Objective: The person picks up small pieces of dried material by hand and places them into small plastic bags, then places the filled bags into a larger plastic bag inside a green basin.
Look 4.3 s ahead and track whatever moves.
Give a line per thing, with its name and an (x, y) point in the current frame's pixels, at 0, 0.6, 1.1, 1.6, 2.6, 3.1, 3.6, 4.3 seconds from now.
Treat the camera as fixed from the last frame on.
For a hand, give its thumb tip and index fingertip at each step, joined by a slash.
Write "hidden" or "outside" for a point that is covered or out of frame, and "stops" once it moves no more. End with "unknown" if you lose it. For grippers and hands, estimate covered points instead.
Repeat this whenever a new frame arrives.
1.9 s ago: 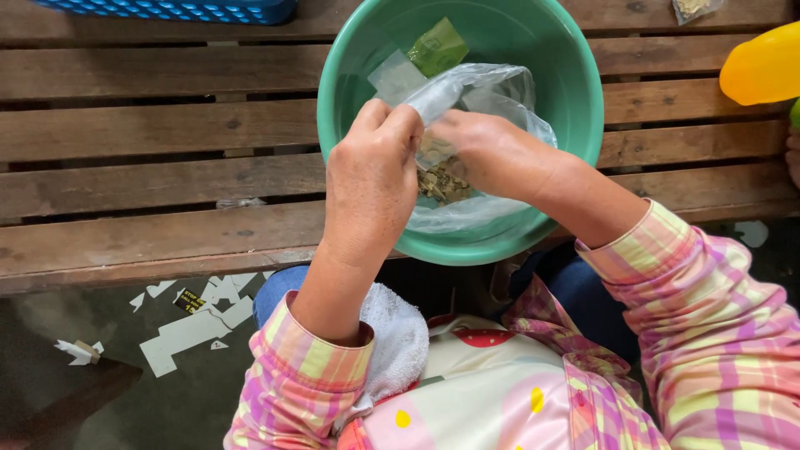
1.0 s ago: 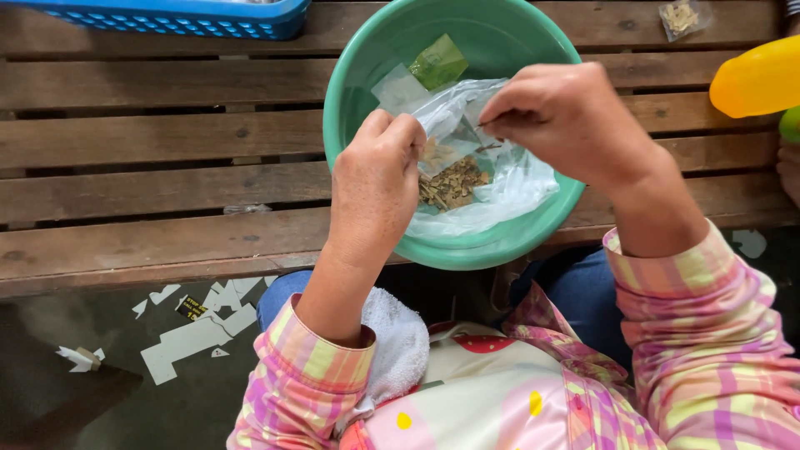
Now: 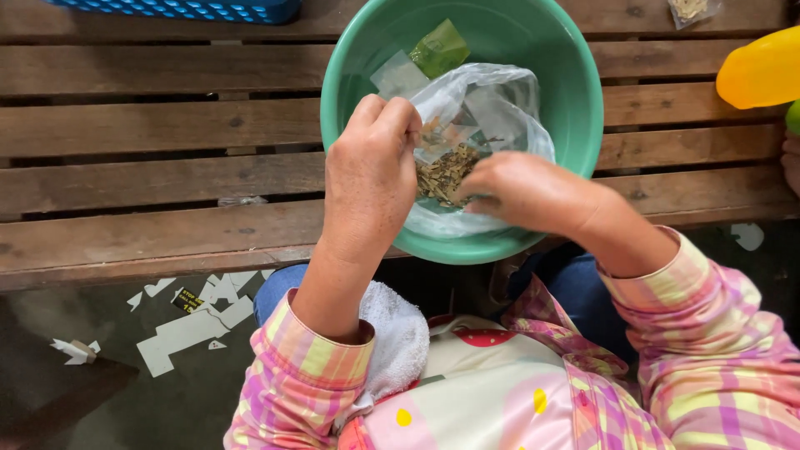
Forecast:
small clear plastic sachet: (440, 138) (437, 138) (438, 137) (438, 136) (423, 130) (424, 130) (424, 132) (432, 132)
left hand: (401, 131)/(409, 138) (405, 132)/(409, 142) (404, 130)/(409, 141) (390, 136)/(407, 142) (378, 136)/(395, 135) (376, 138)/(395, 135) (392, 130)/(397, 135) (380, 137)/(397, 138)
right hand: (466, 206)/(458, 198) (483, 192)/(478, 177) (468, 184)/(466, 179) (502, 93)/(503, 94) (475, 173)/(464, 179) (456, 163)/(438, 170) (424, 163)/(434, 172) (488, 89)/(495, 87)

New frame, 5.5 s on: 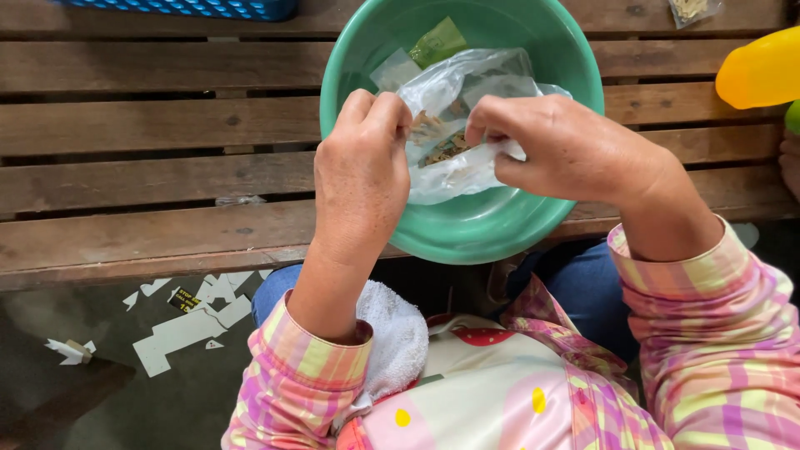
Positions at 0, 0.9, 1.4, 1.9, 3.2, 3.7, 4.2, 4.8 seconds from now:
large translucent plastic bag of dried herbs: (472, 129) (476, 150) stops
left hand: (376, 136)/(398, 135) (391, 130)/(399, 135) (383, 137)/(401, 141) (389, 135)/(401, 137) (394, 132)/(401, 138) (389, 130)/(402, 140) (386, 140)/(402, 146) (390, 132)/(402, 135)
right hand: (511, 159)/(479, 139) (464, 158)/(466, 153) (494, 94)/(486, 102) (479, 89)/(475, 90) (462, 158)/(467, 163) (486, 103)/(493, 101) (482, 109)/(471, 116) (509, 166)/(510, 165)

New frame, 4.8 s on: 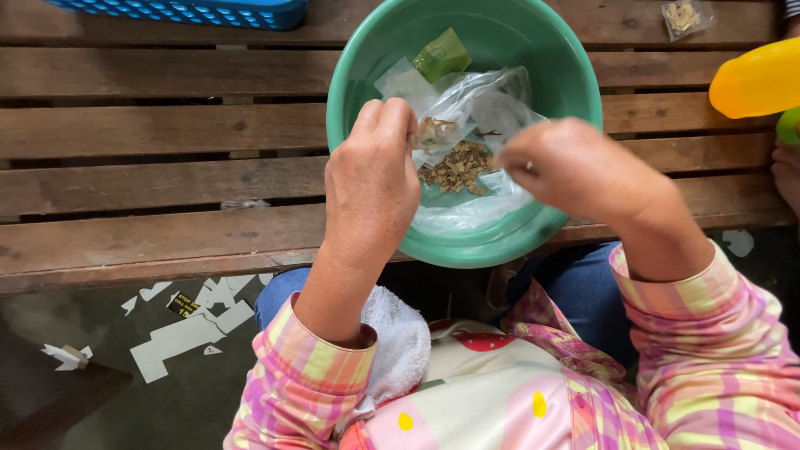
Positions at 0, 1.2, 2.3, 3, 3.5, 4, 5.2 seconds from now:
right hand: (511, 173)/(511, 171) (458, 161)/(471, 160) (481, 146)/(478, 138) (447, 128)/(456, 107) (478, 115)/(477, 125) (474, 108)/(465, 115) (510, 161)/(511, 158)

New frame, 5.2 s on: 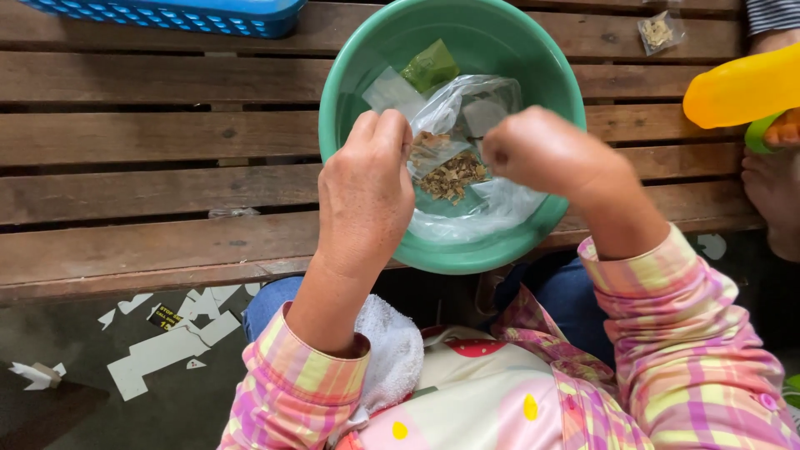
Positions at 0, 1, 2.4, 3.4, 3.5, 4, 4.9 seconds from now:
right hand: (501, 168)/(501, 166) (480, 153)/(483, 152) (474, 138)/(476, 142) (454, 121)/(459, 121) (441, 124)/(445, 123) (484, 142)/(479, 145) (444, 176)/(441, 161)

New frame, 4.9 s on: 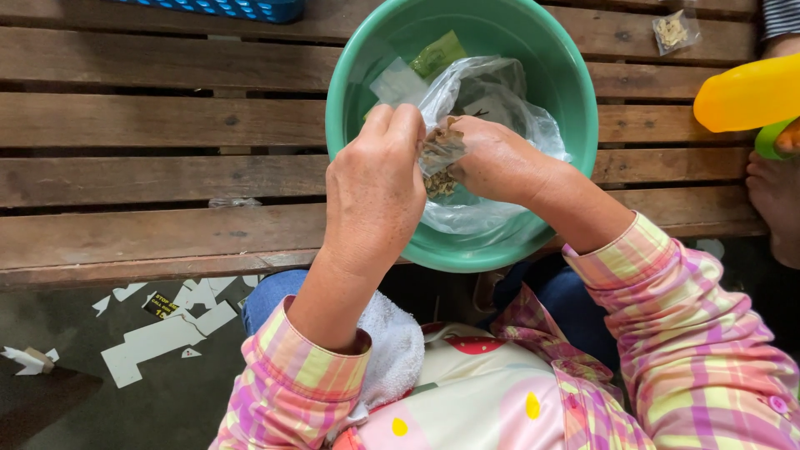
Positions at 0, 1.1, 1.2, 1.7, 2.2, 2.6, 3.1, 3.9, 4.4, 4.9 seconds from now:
left hand: (404, 141)/(412, 145) (391, 155)/(411, 149) (392, 152)/(412, 148) (389, 148)/(408, 150) (402, 144)/(410, 148) (402, 146)/(411, 149) (391, 151)/(409, 151) (402, 148)/(411, 152) stops
right hand: (449, 171)/(447, 155) (481, 120)/(480, 114) (475, 122)/(471, 122) (495, 115)/(497, 111) (460, 166)/(473, 162) (473, 151)/(478, 146) (474, 111)/(479, 111) (444, 177)/(453, 168) (479, 140)/(472, 141) (444, 184)/(447, 181)

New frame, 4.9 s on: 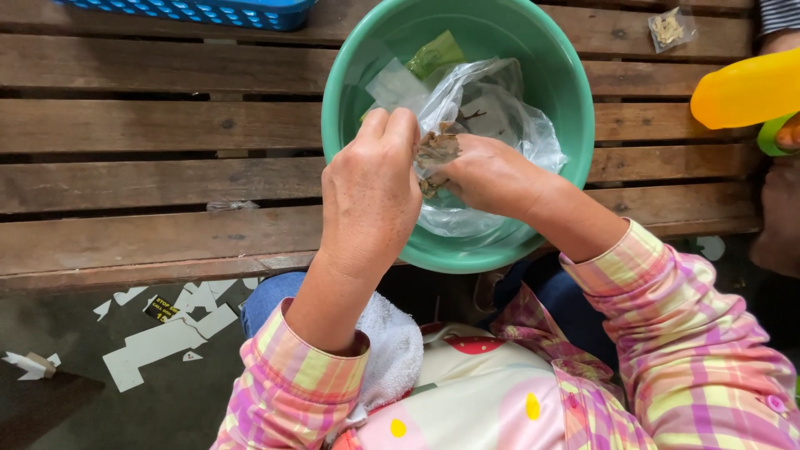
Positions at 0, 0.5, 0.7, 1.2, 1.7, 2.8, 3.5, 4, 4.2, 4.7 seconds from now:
small clear plastic sachet: (436, 150) (440, 150) (440, 150) (441, 150) (442, 148) (458, 141) (457, 150) (401, 118) stops
left hand: (398, 147)/(406, 150) (400, 148)/(406, 151) (400, 148)/(406, 152) (386, 160)/(402, 157) (382, 161)/(402, 155) (455, 159)/(455, 116) (488, 177)/(489, 161) (449, 117)/(438, 109) (447, 119)/(436, 103) (451, 124)/(439, 111)
right hand: (442, 184)/(445, 181) (461, 164)/(455, 147) (457, 165)/(453, 148) (475, 134)/(478, 129) (478, 114)/(473, 106) (483, 119)/(482, 114) (476, 171)/(456, 162) (486, 134)/(487, 125) (457, 184)/(458, 139) (449, 156)/(454, 149)

